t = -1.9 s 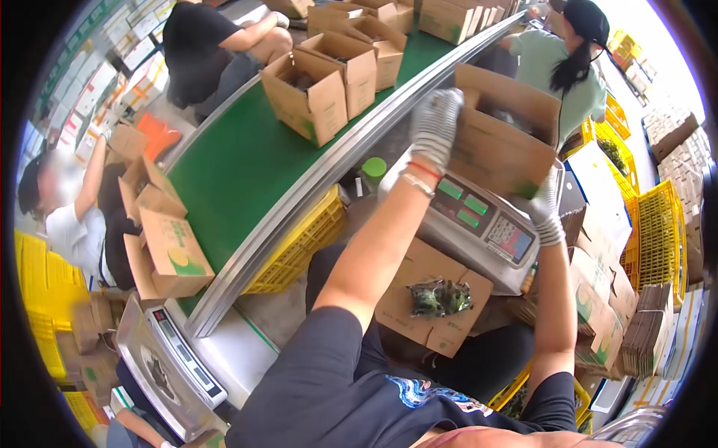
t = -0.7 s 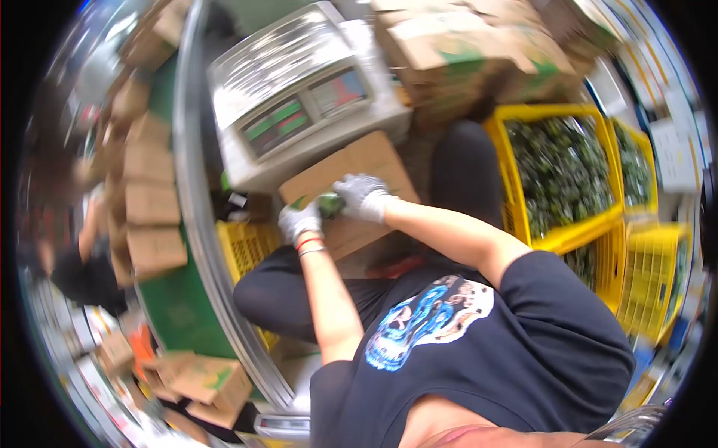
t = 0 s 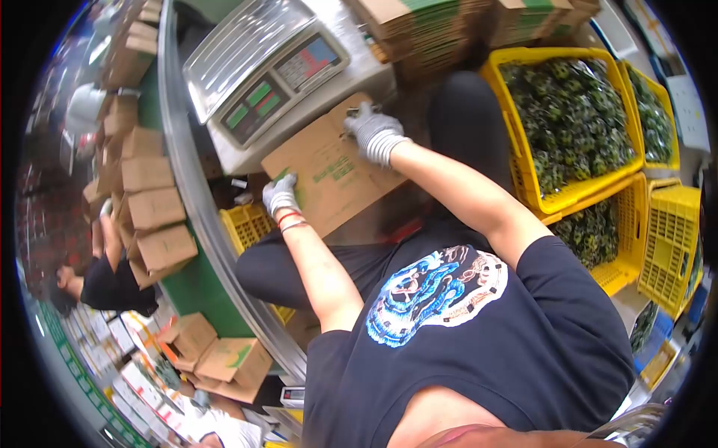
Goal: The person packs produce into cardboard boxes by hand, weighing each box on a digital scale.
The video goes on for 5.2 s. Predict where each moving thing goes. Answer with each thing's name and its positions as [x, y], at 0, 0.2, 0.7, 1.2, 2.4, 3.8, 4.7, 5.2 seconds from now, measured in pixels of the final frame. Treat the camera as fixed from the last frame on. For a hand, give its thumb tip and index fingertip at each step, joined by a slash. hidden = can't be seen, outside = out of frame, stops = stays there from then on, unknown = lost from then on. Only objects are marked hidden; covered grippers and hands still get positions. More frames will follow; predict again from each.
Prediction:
folding cardboard box with green print: [331, 168] [328, 163] [291, 137] [310, 164] [300, 178] [293, 160] [329, 134] [340, 126]
small bunch of plastic-wrapped limes: [357, 119] [394, 119] hidden hidden hidden hidden hidden hidden
left hand: [293, 172]/[286, 177] [278, 177]/[271, 170] [254, 195]/[236, 179] [283, 222]/[258, 207] [254, 213]/[252, 226] [260, 168]/[232, 176] [310, 145]/[289, 110] [276, 142]/[242, 103]
right hand: [364, 141]/[355, 122] [417, 130]/[407, 108] [559, 168]/[570, 150] [331, 115]/[331, 76] [335, 144]/[317, 108] [317, 141]/[280, 100] [333, 133]/[337, 91] [575, 234]/[593, 234]

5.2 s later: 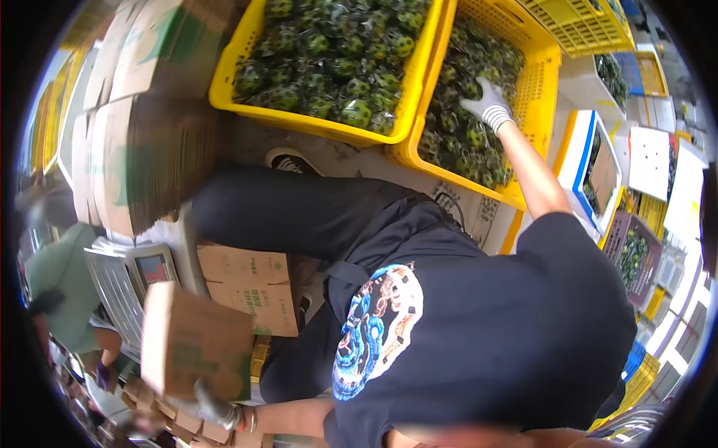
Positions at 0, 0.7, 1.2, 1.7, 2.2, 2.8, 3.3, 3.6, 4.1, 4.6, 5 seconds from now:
folding cardboard box with green print: [196, 343] [347, 69] [361, 77] [387, 87] [389, 87] [375, 78] [382, 86] [379, 90] [305, 118] [333, 129] [182, 121]
handful of plastic-wrapped limes: hidden hidden [469, 114] [502, 71] hidden hidden hidden hidden hidden hidden hidden
handful of plastic-wrapped limes: hidden hidden hidden hidden hidden [474, 111] [506, 100] [507, 60] [292, 114] [349, 113] hidden
handful of plastic-wrapped limes: hidden hidden hidden hidden hidden hidden hidden hidden [450, 115] [254, 39] [198, 114]
left hand: [196, 376]/[165, 375] [283, 86]/[295, 67] [298, 85]/[309, 66] [330, 80]/[343, 66] [311, 95]/[341, 73] [302, 94]/[329, 70] [311, 94]/[330, 73] [314, 95]/[336, 75] [258, 125]/[277, 93] [241, 141]/[261, 86] [175, 227]/[160, 169]
right hand: [459, 104]/[477, 78] [452, 127]/[464, 100] [468, 122]/[469, 114] [511, 79]/[516, 74] [484, 45]/[484, 31] [467, 121]/[478, 103] [501, 101]/[507, 86] [548, 77]/[525, 9] [442, 119]/[449, 103] [360, 74]/outside [262, 204]/[228, 162]

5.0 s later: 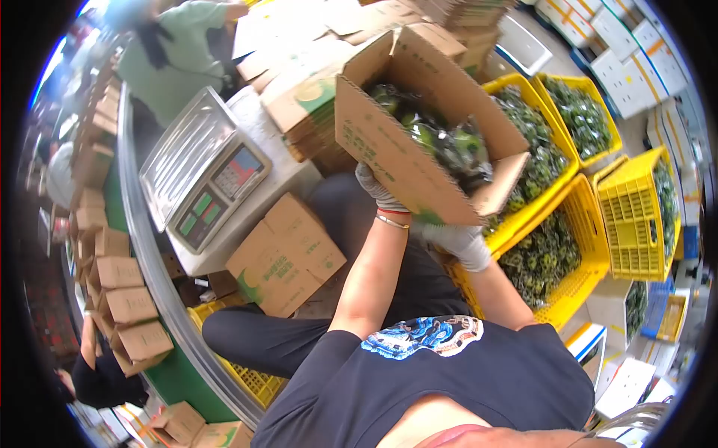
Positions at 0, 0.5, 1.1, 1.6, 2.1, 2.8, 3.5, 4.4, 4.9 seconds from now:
folding cardboard box with green print: [426, 129] [163, 146] [165, 151] [165, 151] [165, 151] [150, 153] [158, 149] [151, 152] [151, 154]
handful of plastic-wrapped limes: [438, 137] [170, 146] [165, 138] [165, 138] [165, 138] hidden hidden hidden hidden
left hand: [356, 165]/[379, 130] [124, 192]/[128, 172] [118, 229]/[122, 221] [131, 208]/[126, 202] [133, 190]/[122, 185] [135, 168]/[140, 161] [140, 170]/[131, 170] stops
right hand: [422, 212]/[437, 175] [219, 150]/[201, 84] [343, 150]/[340, 129] [444, 196]/[448, 187] [209, 131]/[198, 100] [167, 129]/[149, 116] [157, 139]/[156, 135] [160, 133]/[160, 129] [137, 150]/[128, 151]

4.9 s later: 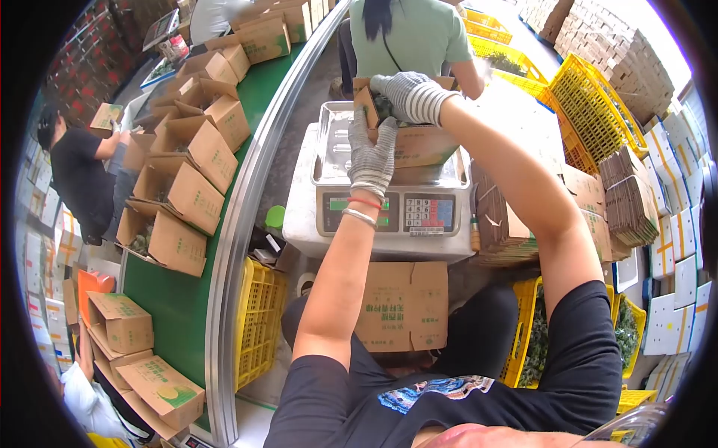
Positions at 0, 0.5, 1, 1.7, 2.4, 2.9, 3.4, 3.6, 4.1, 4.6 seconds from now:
folding cardboard box with green print: [406, 125] [406, 127] [406, 126] [409, 125] [408, 127] [414, 126] [405, 123] [409, 123] [415, 135] [390, 112]
left hand: [395, 122]/[368, 109] [394, 121]/[365, 106] [396, 119]/[366, 93] [393, 118]/[371, 97] [394, 119]/[371, 97] [393, 118]/[373, 99] [387, 112]/[372, 106] [383, 109]/[378, 107] [304, 105]/[312, 97] [342, 112]/[352, 122]
right hand: [395, 104]/[381, 91] [408, 116]/[393, 91] [407, 113]/[408, 100] [410, 115]/[407, 108] [397, 122]/[386, 117] [432, 103]/[427, 97] [443, 147]/[446, 102] [454, 158]/[471, 102] [482, 161]/[483, 122] [433, 147]/[425, 127]

